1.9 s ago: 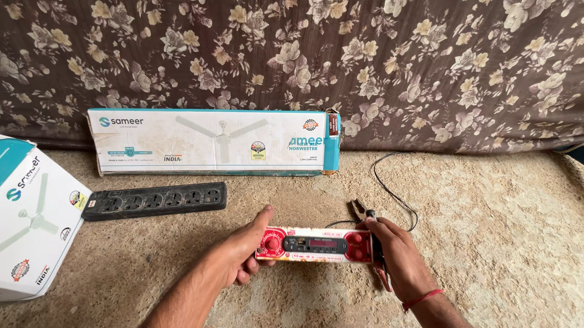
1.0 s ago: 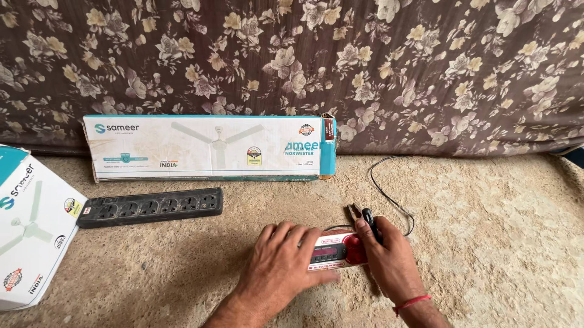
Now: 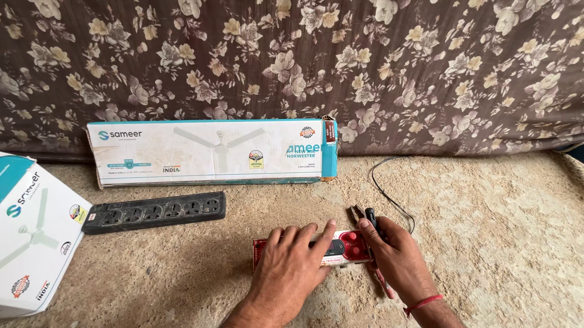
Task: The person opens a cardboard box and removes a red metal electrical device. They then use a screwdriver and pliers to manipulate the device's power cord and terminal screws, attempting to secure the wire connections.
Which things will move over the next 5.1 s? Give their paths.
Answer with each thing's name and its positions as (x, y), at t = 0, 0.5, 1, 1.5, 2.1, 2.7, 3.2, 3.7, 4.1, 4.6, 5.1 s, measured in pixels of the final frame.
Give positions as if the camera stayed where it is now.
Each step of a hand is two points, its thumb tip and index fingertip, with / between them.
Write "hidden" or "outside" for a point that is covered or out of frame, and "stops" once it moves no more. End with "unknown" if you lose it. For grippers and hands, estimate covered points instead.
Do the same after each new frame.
black-handled screwdriver: (372, 220) (404, 215) (410, 216) (403, 217) (398, 218) (386, 219) (383, 220) (378, 220) (380, 219) (382, 220) (381, 214)
left hand: (327, 276)/(325, 222) (335, 276)/(330, 224) (336, 276)/(329, 225) (336, 273)/(329, 225) (337, 274)/(328, 225) (338, 270)/(327, 223) stops
right hand: (365, 223)/(364, 243) (400, 211)/(391, 209) (407, 212)/(406, 200) (400, 218)/(409, 196) (394, 221)/(414, 190) (388, 215)/(395, 189) (386, 214)/(395, 191) (380, 217)/(388, 197) (384, 214)/(393, 195) (386, 210)/(397, 194) (393, 210)/(398, 192)

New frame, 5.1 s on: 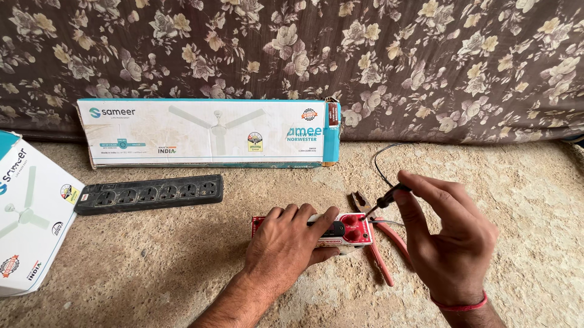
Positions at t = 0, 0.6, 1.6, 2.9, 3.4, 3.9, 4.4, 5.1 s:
red metal audio device: (318, 231) (318, 232) (316, 232) (317, 231) (317, 232) (317, 231) (316, 238) (306, 262)
black-handled screwdriver: (386, 200) (386, 202) (388, 199) (384, 198) (417, 186) (427, 188) (420, 196) (404, 203)
left hand: (337, 256)/(329, 208) (338, 257)/(329, 209) (337, 258)/(329, 208) (336, 257)/(329, 208) (336, 259)/(329, 208) (336, 258)/(330, 208) (328, 262)/(327, 215) (325, 324)/(365, 268)
right hand: (398, 196)/(405, 177) (399, 198)/(397, 179) (406, 195)/(412, 173) (393, 199)/(399, 168) (425, 189)/(453, 152) (446, 187)/(472, 158) (440, 197)/(458, 172) (424, 205)/(439, 180)

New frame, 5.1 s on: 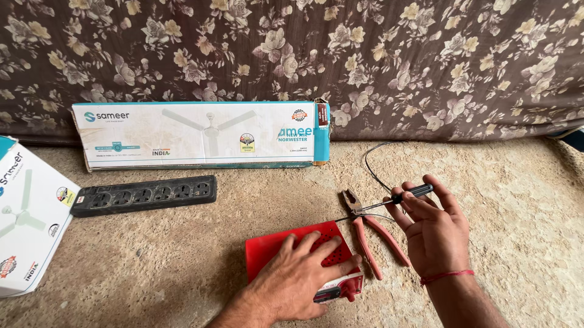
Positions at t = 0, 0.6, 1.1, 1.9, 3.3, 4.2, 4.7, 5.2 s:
black-handled screwdriver: (394, 200) (374, 215) (362, 218) (332, 230) (258, 226) (384, 229) (355, 246) (353, 256)
left hand: (320, 318)/(357, 264) (336, 244)/(328, 224) (329, 236)/(328, 219) (278, 213)/(275, 206) (229, 216)/(224, 207) (249, 234)/(239, 232) (273, 255)/(256, 257) (256, 244)/(252, 257)
right hand: (413, 201)/(427, 177) (399, 212)/(409, 193) (383, 218)/(391, 199) (334, 211)/(330, 195) (244, 234)/(250, 220) (393, 233)/(384, 228) (356, 261)/(348, 244) (346, 266)/(348, 250)

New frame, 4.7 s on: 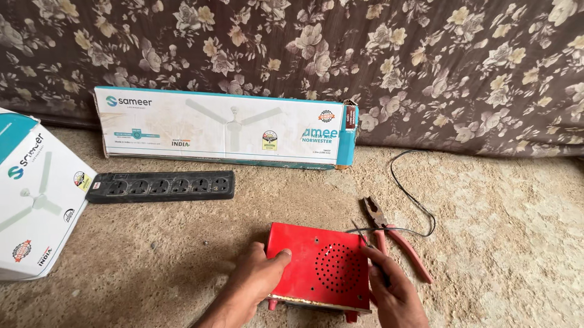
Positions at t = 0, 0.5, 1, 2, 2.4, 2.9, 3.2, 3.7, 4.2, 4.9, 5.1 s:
red metal audio device: (318, 269) (312, 267) (323, 275) (327, 255) (332, 254) (332, 237) stops
black-handled screwdriver: (372, 252) (369, 262) (379, 265) (396, 254) (396, 249) (426, 229) (455, 220) (430, 230) (429, 230) (427, 231) (421, 229)
left hand: (287, 255)/(268, 255) (271, 242)/(265, 256) (277, 242)/(273, 275) (302, 252)/(281, 221) (309, 284)/(313, 243) (325, 266)/(319, 218) stops
right hand: (373, 268)/(365, 249) (361, 272)/(363, 255) (367, 274)/(369, 260) (352, 275)/(369, 230) (362, 271)/(377, 227) (417, 239)/(416, 213) (453, 227)/(452, 207) (434, 233)/(445, 211) (432, 233)/(442, 211) (429, 236)/(460, 200) (420, 231)/(442, 199)

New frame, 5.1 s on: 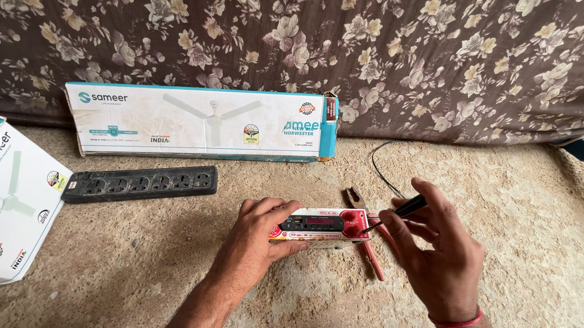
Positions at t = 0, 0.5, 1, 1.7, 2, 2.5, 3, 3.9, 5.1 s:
black-handled screwdriver: (395, 214) (392, 217) (383, 209) (390, 218) (390, 210) (371, 225) (370, 229) (369, 229) (384, 223)
right hand: (394, 215)/(414, 184) (396, 214)/(409, 187) (378, 211)/(390, 182) (388, 209)/(395, 196) (389, 208)/(399, 216) (383, 224)/(389, 234) (392, 224)/(391, 234) (385, 236)/(382, 224) (389, 206)/(402, 187)

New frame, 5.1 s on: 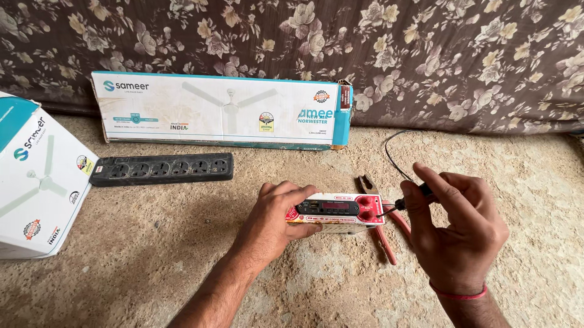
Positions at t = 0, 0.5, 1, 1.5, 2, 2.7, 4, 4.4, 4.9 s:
right hand: (407, 187)/(421, 168) (409, 191)/(416, 177) (406, 190)/(414, 176) (419, 184)/(426, 168) (413, 191)/(423, 170) (406, 189)/(422, 166) (410, 187)/(424, 165) (413, 191)/(414, 169) (399, 194)/(412, 167)

